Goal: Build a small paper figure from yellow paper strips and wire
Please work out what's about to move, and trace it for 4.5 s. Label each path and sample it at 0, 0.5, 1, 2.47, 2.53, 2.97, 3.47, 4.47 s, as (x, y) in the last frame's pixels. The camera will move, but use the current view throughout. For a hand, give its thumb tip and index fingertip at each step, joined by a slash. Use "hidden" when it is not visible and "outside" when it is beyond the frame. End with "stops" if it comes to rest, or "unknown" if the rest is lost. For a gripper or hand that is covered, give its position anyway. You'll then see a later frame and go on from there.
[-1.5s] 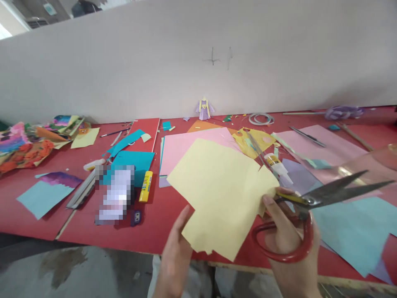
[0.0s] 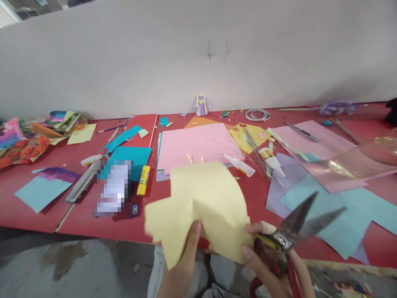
large yellow paper sheet: (198, 211) (181, 199) (186, 198) (176, 197) (177, 197) (177, 197) (178, 198) (180, 199)
scissors with red and yellow handles: (280, 244) (256, 251) (234, 258) (223, 253) (222, 252) (219, 249) (216, 252) (221, 243)
left hand: (191, 214)/(178, 207) (171, 198)/(156, 189) (179, 197)/(161, 191) (176, 199)/(184, 201) (178, 198)/(185, 207) (178, 198)/(184, 224) unknown

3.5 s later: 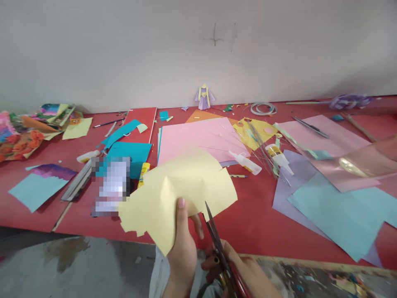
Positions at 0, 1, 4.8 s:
large yellow paper sheet: (181, 198) (183, 200) (229, 194)
scissors with red and yellow handles: (222, 255) (228, 246) hidden
right hand: (214, 254)/(203, 254) (218, 268)/(212, 253) unknown

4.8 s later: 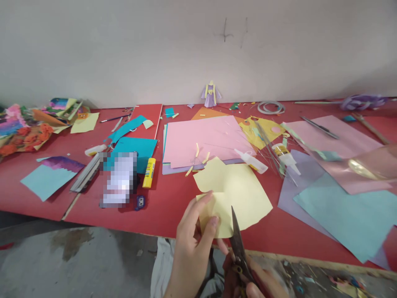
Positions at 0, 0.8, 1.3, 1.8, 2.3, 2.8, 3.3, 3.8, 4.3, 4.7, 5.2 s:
large yellow paper sheet: (236, 190) (238, 193) (238, 187) (217, 207) stops
scissors with red and yellow handles: hidden hidden hidden (281, 230) (250, 199) (273, 189) stops
small yellow paper square: (216, 215) (221, 218) (223, 215) (213, 209) (209, 207) (222, 203) (215, 182) (224, 146) (225, 148) (224, 150) (224, 154)
wire figure with yellow paper strips: (197, 159) (197, 159) (197, 159) (197, 159) (197, 159) (197, 159) (199, 154) (198, 150) (196, 151) (194, 150) (204, 146)
left hand: (220, 214)/(214, 196) (223, 217)/(218, 198) (225, 215)/(220, 197) (217, 210)/(212, 197) (210, 206)/(210, 200) (219, 202)/(209, 176) (196, 160)/(196, 146) (196, 157)/(198, 140) (191, 156)/(194, 145) (187, 155)/(193, 138) (199, 153)/(204, 140)

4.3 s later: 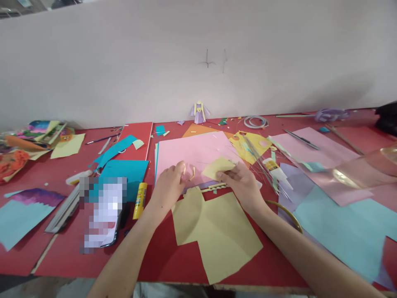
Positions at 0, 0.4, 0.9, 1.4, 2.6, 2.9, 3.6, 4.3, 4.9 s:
wire figure with yellow paper strips: (189, 171) (187, 170) (196, 167) (193, 166) (199, 177) stops
left hand: (184, 177)/(187, 165) (180, 176)/(184, 158) (192, 175)/(196, 162) (192, 172)/(198, 165) (205, 179)/(208, 168) (208, 184)/(212, 178) stops
right hand: (217, 172)/(220, 165) (217, 173)/(220, 167) (219, 176)/(219, 175) (214, 176)/(213, 176) (214, 175)/(214, 180) (214, 175)/(212, 178) (214, 176)/(211, 178) (214, 174)/(212, 179) (214, 173)/(212, 182)

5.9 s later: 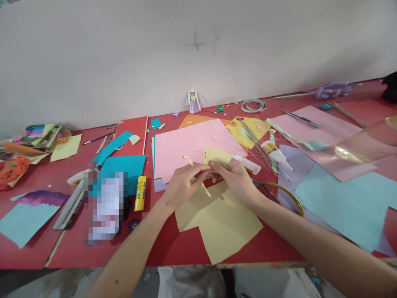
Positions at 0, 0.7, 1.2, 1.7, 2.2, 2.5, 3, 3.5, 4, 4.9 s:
wire figure with yellow paper strips: (198, 172) (196, 171) (195, 171) (194, 168) (193, 166) (193, 166) (193, 167) (194, 168) stops
left hand: (207, 174)/(212, 170) (206, 171)/(210, 167) (203, 169)/(208, 167) (201, 168)/(206, 165) (201, 166)/(206, 163) (201, 166)/(206, 163) (202, 169)/(207, 165) (204, 170)/(208, 166) (205, 171)/(209, 169) (205, 173)/(210, 169)
right hand: (210, 162)/(211, 174) (211, 161)/(211, 171) (207, 164)/(210, 175) (206, 167)/(204, 171) (206, 167)/(204, 172) (206, 167)/(205, 174) (206, 167)/(206, 175) (206, 167)/(207, 177) (206, 170)/(208, 180) (207, 172)/(209, 176)

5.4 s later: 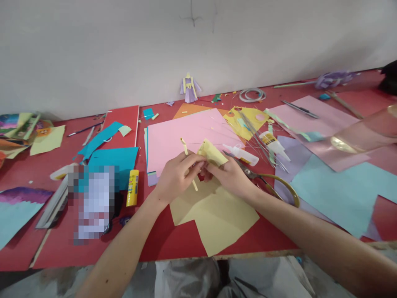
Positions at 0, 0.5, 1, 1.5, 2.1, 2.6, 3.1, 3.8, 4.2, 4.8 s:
wire figure with yellow paper strips: (190, 163) (187, 160) (188, 161) (187, 159) (188, 155) (186, 155) (188, 154) (189, 155) (189, 155) (190, 160)
left hand: (201, 164)/(207, 161) (201, 159)/(204, 158) (201, 165)/(204, 160) (198, 161)/(201, 160) (199, 157)/(199, 147) (197, 155)/(198, 147) (197, 159)/(201, 146) (197, 157)/(203, 150) (197, 157)/(203, 151) (199, 163)/(204, 156)

